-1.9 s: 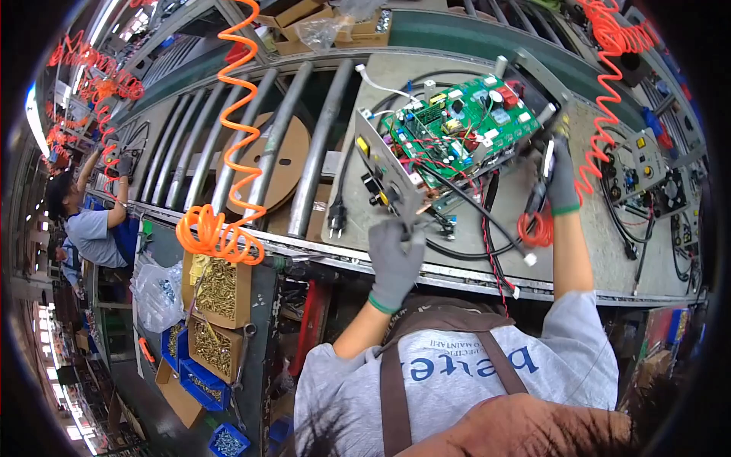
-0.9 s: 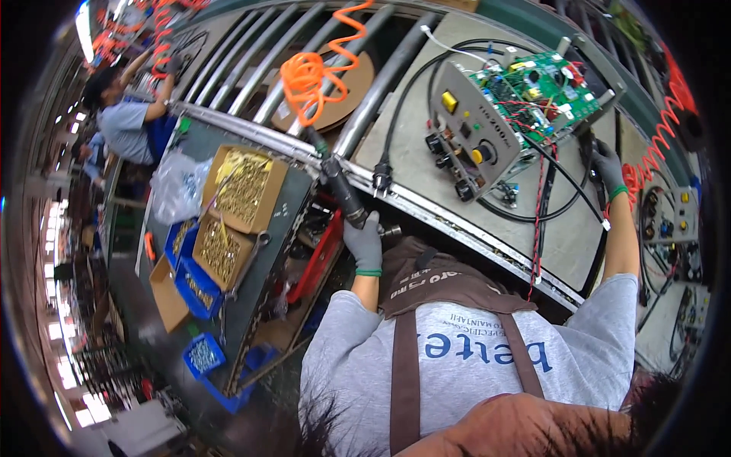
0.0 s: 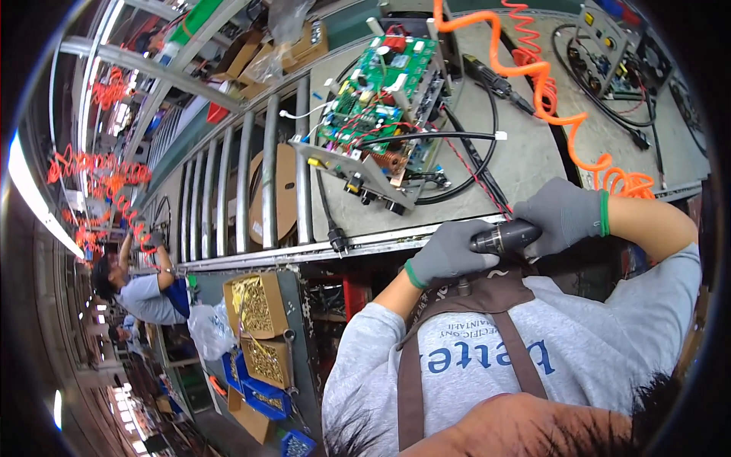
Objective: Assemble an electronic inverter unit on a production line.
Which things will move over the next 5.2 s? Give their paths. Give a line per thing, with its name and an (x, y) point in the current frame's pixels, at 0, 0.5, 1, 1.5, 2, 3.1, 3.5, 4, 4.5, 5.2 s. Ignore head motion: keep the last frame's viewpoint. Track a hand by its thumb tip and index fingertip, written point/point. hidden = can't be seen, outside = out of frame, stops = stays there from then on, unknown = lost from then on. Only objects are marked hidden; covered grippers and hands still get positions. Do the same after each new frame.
black right-angle pneumatic wrench: (512, 235) (488, 217) (497, 242) (472, 202) (463, 206) (453, 204) (453, 204) (453, 204) (452, 205) (507, 185)
left hand: (492, 261)/(490, 234) (461, 245)/(452, 215) (472, 263)/(468, 234) (409, 215)/(383, 185) (415, 208)/(387, 193) (421, 216)/(389, 194) (419, 215)/(387, 197) (426, 217)/(390, 196) (423, 215)/(394, 200) (354, 206)/(319, 189)
right hand: (539, 249)/(535, 220) (508, 201)/(507, 192) (511, 268)/(507, 232) (469, 228)/(484, 203) (470, 241)/(478, 214) (460, 243)/(469, 213) (461, 246)/(469, 209) (460, 249)/(469, 213) (460, 251)/(470, 211) (506, 215)/(513, 191)

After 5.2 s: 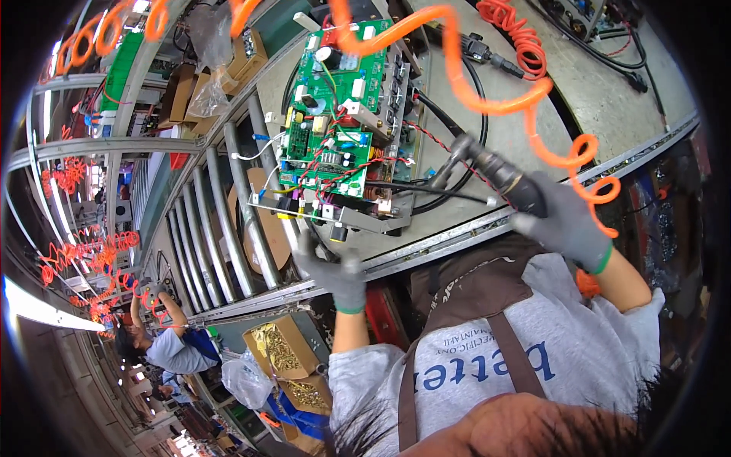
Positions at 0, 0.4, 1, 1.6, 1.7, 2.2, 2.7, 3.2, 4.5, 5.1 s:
open inverter unit with green circuit board: (345, 126) (356, 111) (399, 138) (376, 56) (370, 45) (378, 36) (369, 41) (344, 109) (348, 95) (348, 95)
black right-angle pneumatic wrench: (516, 189) (494, 16) outside outside outside (534, 187) (429, 178) (451, 192) (406, 221) (302, 306)
black and yellow pneumatic screwdriver: (477, 51) (477, 51) (477, 51) (477, 51) (477, 51) (477, 51) (477, 51) (477, 51) (615, 50) (621, 107)
left hand: (347, 242)/(305, 229) (338, 227)/(318, 184) (427, 269)/(422, 251) (473, 129)/(452, 121) (475, 101)/(456, 95) (301, 94)/(283, 86) (310, 93)/(302, 94) (318, 192)/(304, 191) (417, 246)/(388, 227) (364, 288)/(320, 254)
right hand: (519, 220)/(521, 185) (491, 27)/(485, 30) (303, 4)/(301, 11) outside outside (544, 201)/(538, 171) (452, 184)/(438, 163) (499, 214)/(481, 203) (619, 73)/(606, 29) (637, 121)/(630, 99)

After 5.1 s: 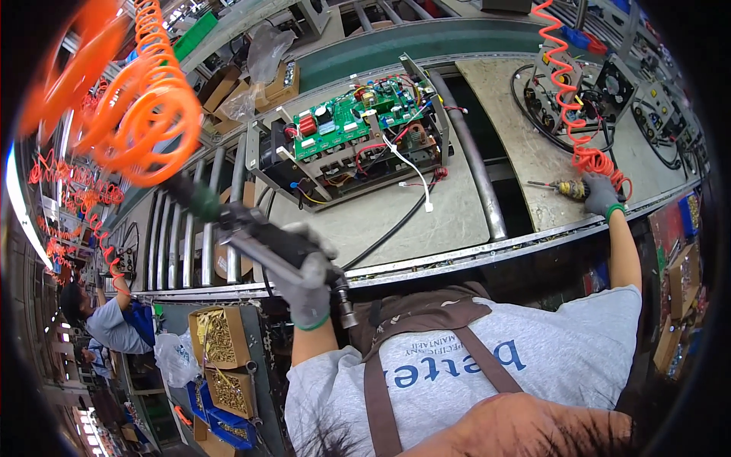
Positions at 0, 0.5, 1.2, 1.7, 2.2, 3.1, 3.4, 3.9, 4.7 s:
black right-angle pneumatic wrench: (274, 246) (461, 196) (499, 164) (434, 42) (358, 86) stops
black and yellow pneumatic screwdriver: (577, 190) (594, 180) stops
left hand: (322, 251)/(298, 222) (464, 224)/(444, 196) (391, 217)/(380, 202) (424, 195)/(428, 192) (428, 167)/(437, 171) (431, 156)/(437, 165) (435, 162)/(435, 166) (440, 169)/(439, 171) (439, 175)/(432, 164)
right hand: (590, 201)/(587, 182) (438, 228)/(441, 178) (512, 121)/(505, 122) (433, 29)/(438, 30) (418, 88)/(416, 94) (431, 149)/(429, 144) stops

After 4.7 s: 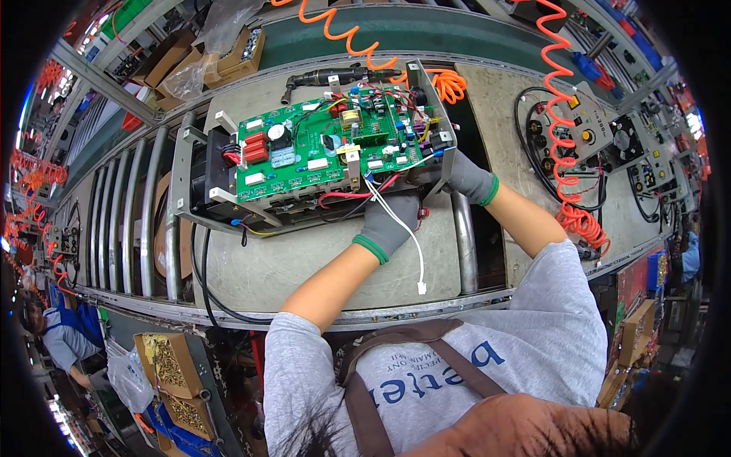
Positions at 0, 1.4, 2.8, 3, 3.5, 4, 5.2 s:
left hand: (412, 204)/(406, 189) (416, 190)/(410, 182) (413, 187)/(413, 204) (411, 194)/(405, 196) (409, 199)/(403, 192) (409, 195)/(400, 179) (402, 200)/(402, 176)
right hand: (412, 174)/(408, 167) (415, 170)/(408, 163) (417, 184)/(413, 168) (415, 189)/(411, 173) (413, 184)/(411, 171) (414, 169)/(407, 159) (409, 192)/(403, 172)

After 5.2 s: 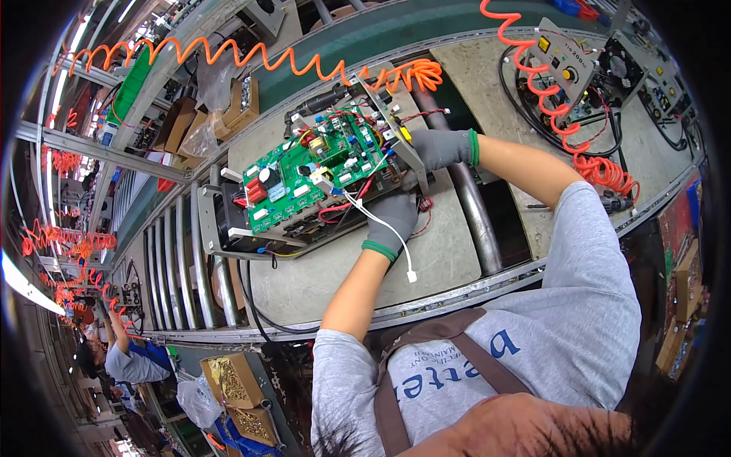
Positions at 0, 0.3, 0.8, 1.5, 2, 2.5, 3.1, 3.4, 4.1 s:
open inverter unit with green circuit board: (314, 177) (312, 178) (311, 173) (310, 194) (300, 221) (289, 207) (299, 209) (308, 202) (309, 206)
left hand: (412, 197)/(407, 174) (414, 196)/(405, 180) (417, 183)/(409, 190) (366, 259)/(365, 252) (322, 292)/(322, 275) (349, 310)/(316, 285) (352, 293)/(301, 299) (363, 292)/(336, 302) (362, 279)/(346, 306)
right hand: (408, 189)/(402, 172) (406, 186)/(402, 171) (432, 171)/(415, 146) (377, 210)/(381, 221) (380, 262)/(374, 266) (319, 263)/(315, 270) (331, 285)/(341, 291) (356, 278)/(349, 283) (345, 281)/(346, 276)

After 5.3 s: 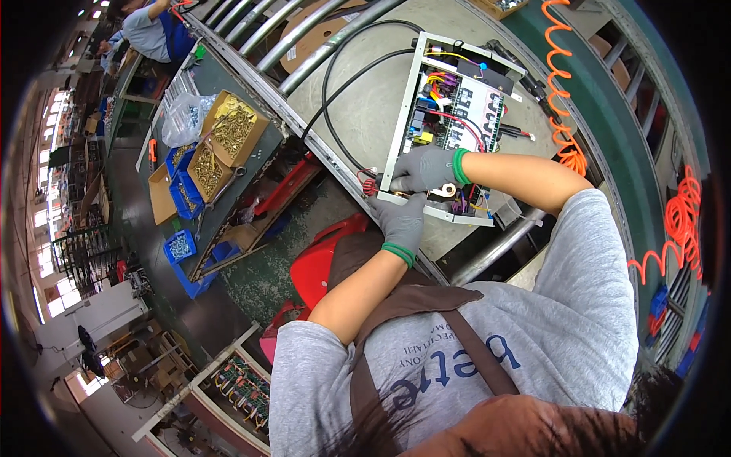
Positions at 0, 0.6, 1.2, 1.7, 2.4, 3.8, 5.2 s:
open inverter unit with green circuit board: (451, 123) (451, 123) (452, 125) (453, 128) (454, 126) (443, 117) (447, 108)
black right-angle pneumatic wrench: (516, 66) (516, 66) (516, 66) (516, 66) (516, 66) (522, 66) (467, 171)
left hand: (416, 194)/(376, 185) (414, 198)/(375, 189) (411, 203)/(375, 192) (413, 204)/(376, 195) (418, 201)/(372, 193) (403, 187)/(362, 178) (410, 181)/(373, 172)
right hand: (398, 187)/(395, 183) (398, 188)/(402, 186) (401, 192)/(401, 189) (393, 190)/(406, 190) (395, 187)/(390, 187) (518, 76)/(524, 66) (473, 207)/(482, 172)

